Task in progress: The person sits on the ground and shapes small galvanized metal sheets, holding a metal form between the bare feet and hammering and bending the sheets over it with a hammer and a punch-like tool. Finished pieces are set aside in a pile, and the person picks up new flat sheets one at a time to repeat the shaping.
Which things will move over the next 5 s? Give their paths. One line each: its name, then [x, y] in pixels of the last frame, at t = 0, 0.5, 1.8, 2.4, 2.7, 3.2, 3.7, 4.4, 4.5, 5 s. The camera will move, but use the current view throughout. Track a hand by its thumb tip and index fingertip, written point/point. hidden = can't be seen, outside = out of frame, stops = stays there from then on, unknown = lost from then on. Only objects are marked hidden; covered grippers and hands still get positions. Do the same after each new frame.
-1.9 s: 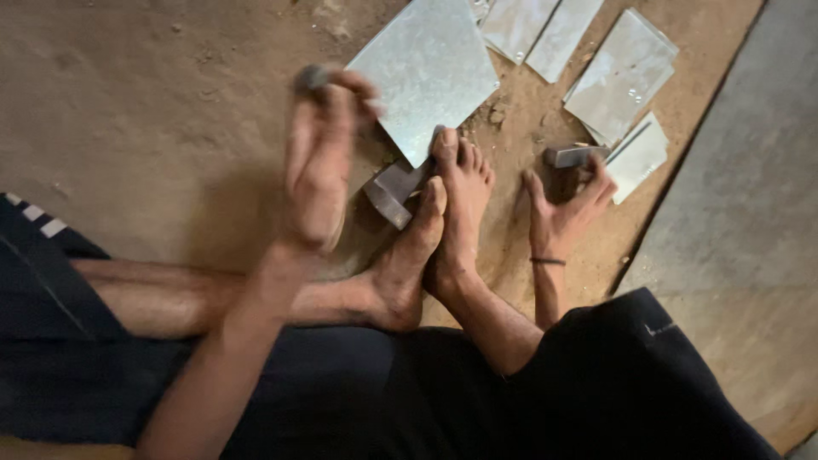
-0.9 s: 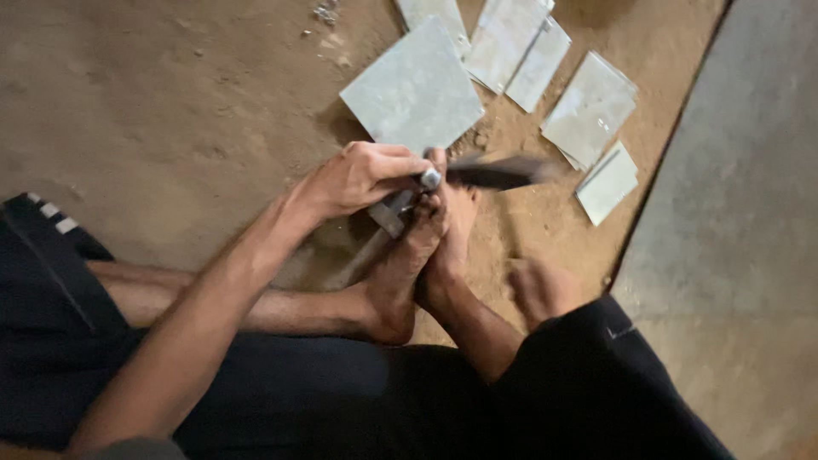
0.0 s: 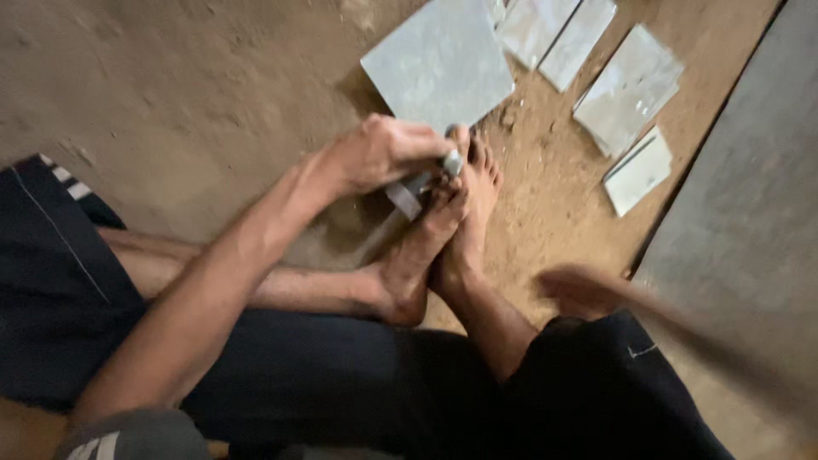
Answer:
hammer with red-tipped wooden handle: [709, 348] [725, 356] [725, 182] [571, 201] [515, 208] [514, 207] [593, 265] [744, 375] [517, 207] [775, 392]
steel punch: [451, 164] [450, 166] [445, 138] [449, 163] [446, 161] [445, 163] [449, 145] [451, 160] [447, 161] [451, 154]
right hand: [431, 166]/[450, 131] [445, 167]/[467, 127] [462, 162]/[458, 134] [432, 174]/[447, 138] [458, 173]/[461, 135] [460, 167]/[457, 133] [434, 177]/[454, 132] [449, 178]/[458, 142] [444, 176]/[452, 136] [438, 175]/[456, 136]

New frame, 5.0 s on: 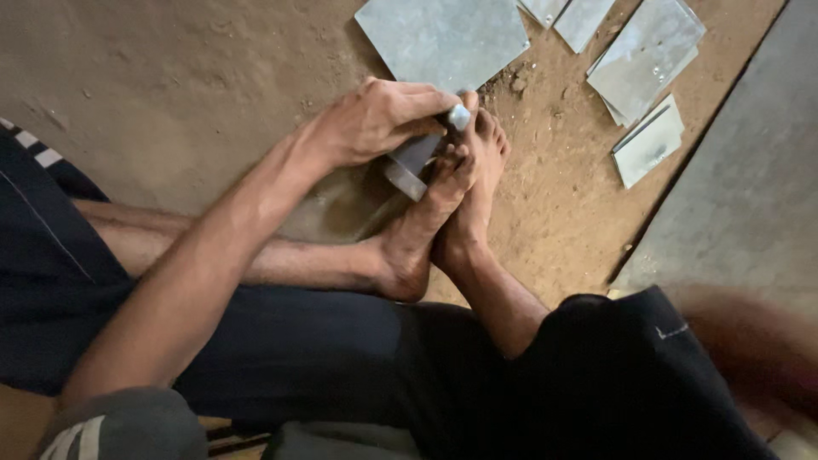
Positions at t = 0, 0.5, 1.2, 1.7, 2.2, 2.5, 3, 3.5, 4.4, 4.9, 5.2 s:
hammer with red-tipped wooden handle: [773, 364] [764, 362] [564, 205] stops
steel punch: [456, 119] [453, 124] [347, 80] [382, 42] [368, 68] [357, 65] [349, 52] [356, 74] outside outside outside
square galvanized sheet: [442, 36] [442, 36] [446, 13] [456, 36] [683, 24] outside stops
left hand: [438, 133]/[458, 105] [433, 132]/[455, 106] [403, 85]/[381, 75] [443, 89]/[428, 45] [403, 92]/[381, 87] [393, 86]/[371, 86] [380, 47]/[354, 39] [374, 57]/[355, 58] [365, 1]/outside outside outside
right hand: [442, 142]/[462, 100] [447, 136]/[458, 97] [475, 117]/[451, 134] [481, 118]/[475, 92] [709, 94]/[675, 93] [810, 38]/[791, 42] outside outside outside outside [642, 35]/outside

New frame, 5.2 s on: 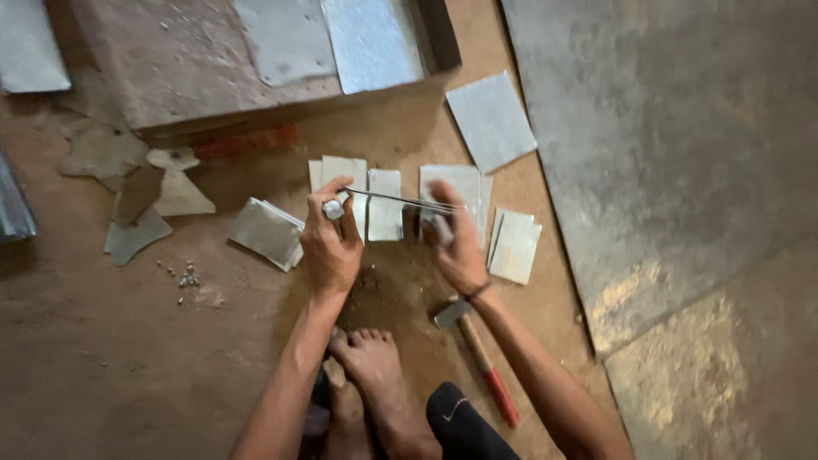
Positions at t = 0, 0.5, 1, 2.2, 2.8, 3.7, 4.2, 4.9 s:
steel punch: [334, 211] [323, 209] [319, 205] [319, 171] [256, 309] outside [78, 424] [250, 343]
paired square galvanized sheets: [396, 201] [386, 192] [379, 197] [404, 190] [311, 257] [8, 349] [121, 322] [289, 283]
left hand: [349, 198]/[337, 197] [327, 191]/[325, 174] [324, 194]/[319, 186] [343, 179]/[326, 160] [298, 293]/[270, 302] [41, 400]/outside [136, 374]/[92, 410] [289, 320]/[262, 340]
right hand: [428, 220]/[443, 179] [415, 209]/[430, 181] [408, 206]/[415, 200] [421, 226]/[433, 221] [340, 296]/[342, 289] [208, 278]/[216, 267] [331, 340]/[316, 324] [368, 282]/[370, 272]

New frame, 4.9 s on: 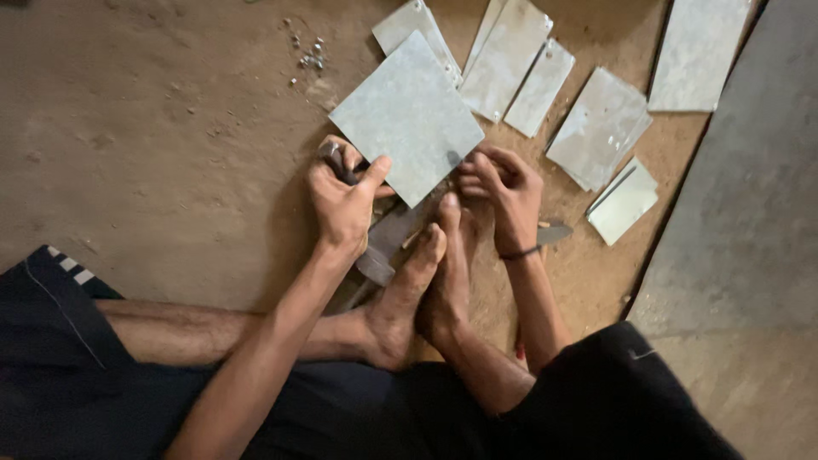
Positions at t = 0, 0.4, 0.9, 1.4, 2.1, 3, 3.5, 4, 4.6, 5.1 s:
hammer with red-tipped wooden handle: [542, 262] [542, 262] [542, 262] [542, 262] [542, 262] [542, 262] [586, 281] [543, 251] [719, 277] [570, 247]
steel punch: [339, 162] [340, 167] [342, 169] [341, 169] [333, 168] [418, 198] [422, 203] [427, 195] [419, 179] [423, 194]
paired square galvanized sheets: [408, 119] [407, 125] [405, 130] [407, 138] [401, 138] [393, 130] stops
left hand: [387, 160]/[353, 165] [388, 166]/[357, 169] [388, 167]/[358, 172] [388, 167]/[356, 172] [382, 165]/[350, 169] [412, 212]/[424, 190] [411, 215]/[431, 190] [412, 210]/[430, 190] [416, 202]/[422, 181] [412, 210]/[424, 187]
right hand: [481, 161]/[481, 153] [467, 158]/[472, 160] [466, 158]/[473, 159] [469, 163]/[475, 165] [434, 203]/[419, 215] [429, 211]/[420, 211] [415, 228]/[424, 194] [417, 224]/[428, 191] [411, 232]/[419, 190] [414, 223]/[422, 192]

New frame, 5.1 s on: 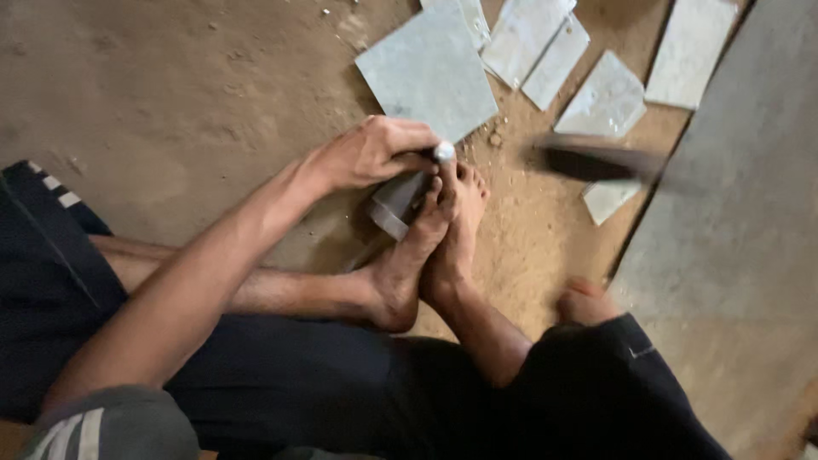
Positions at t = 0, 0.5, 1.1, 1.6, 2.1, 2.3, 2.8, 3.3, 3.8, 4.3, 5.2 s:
hammer with red-tipped wooden handle: [591, 204] [540, 199] [733, 177] [549, 211] [572, 213] stops
steel punch: [442, 153] [445, 162] [444, 156] [434, 133] [358, 21] [347, 33] [382, 80] [439, 208] [391, 135] [373, 112] [378, 123]
paired square galvanized sheets: [427, 82] [427, 82] [427, 82] [427, 82] [431, 81] [429, 86] [442, 114] [482, 178] [478, 129] [452, 98] [464, 77]
left hand: [430, 169]/[443, 147] [432, 172]/[453, 151] [430, 171]/[448, 150] [432, 152]/[442, 131] [375, 44]/[353, 11] [373, 63]/[356, 44] [411, 112]/[388, 82] [422, 214]/[431, 195] [424, 155]/[409, 138] [408, 133]/[386, 135] [413, 138]/[384, 125]
right hand: [432, 180]/[442, 151] [429, 183]/[432, 157] [429, 184]/[434, 158] [426, 195]/[434, 163] [483, 154]/[484, 147] [470, 136]/[475, 123] [486, 140]/[501, 116] [494, 166]/[499, 142] [496, 138]/[508, 115] [488, 105]/[511, 63] outside

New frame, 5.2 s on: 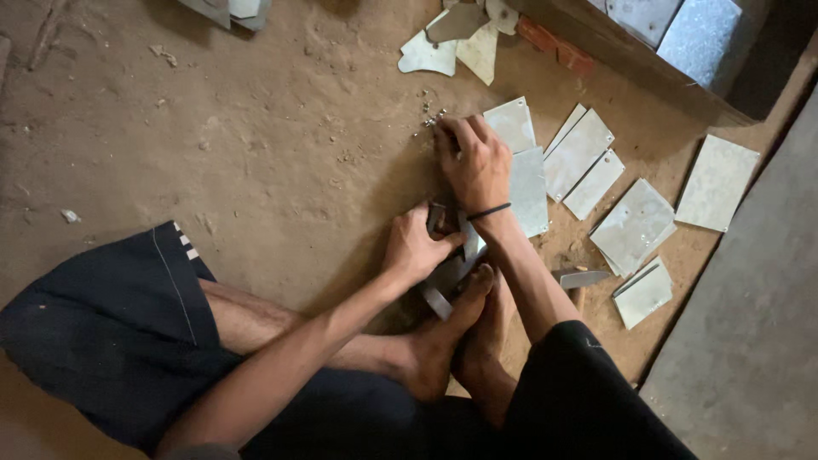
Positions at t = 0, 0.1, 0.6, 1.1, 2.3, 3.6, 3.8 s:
paired square galvanized sheets: [514, 194] [514, 193] [486, 209] [498, 203] [490, 205] stops
left hand: [465, 235]/[442, 221] [464, 235]/[442, 221] [465, 234]/[442, 222] [464, 231]/[446, 236] [459, 245]/[439, 231] [460, 246]/[435, 237] [459, 247]/[436, 240]
right hand: [441, 130]/[442, 121] [440, 132]/[447, 125] [480, 149]/[490, 147] [475, 279]/[479, 267] [501, 250]/[517, 238] stops

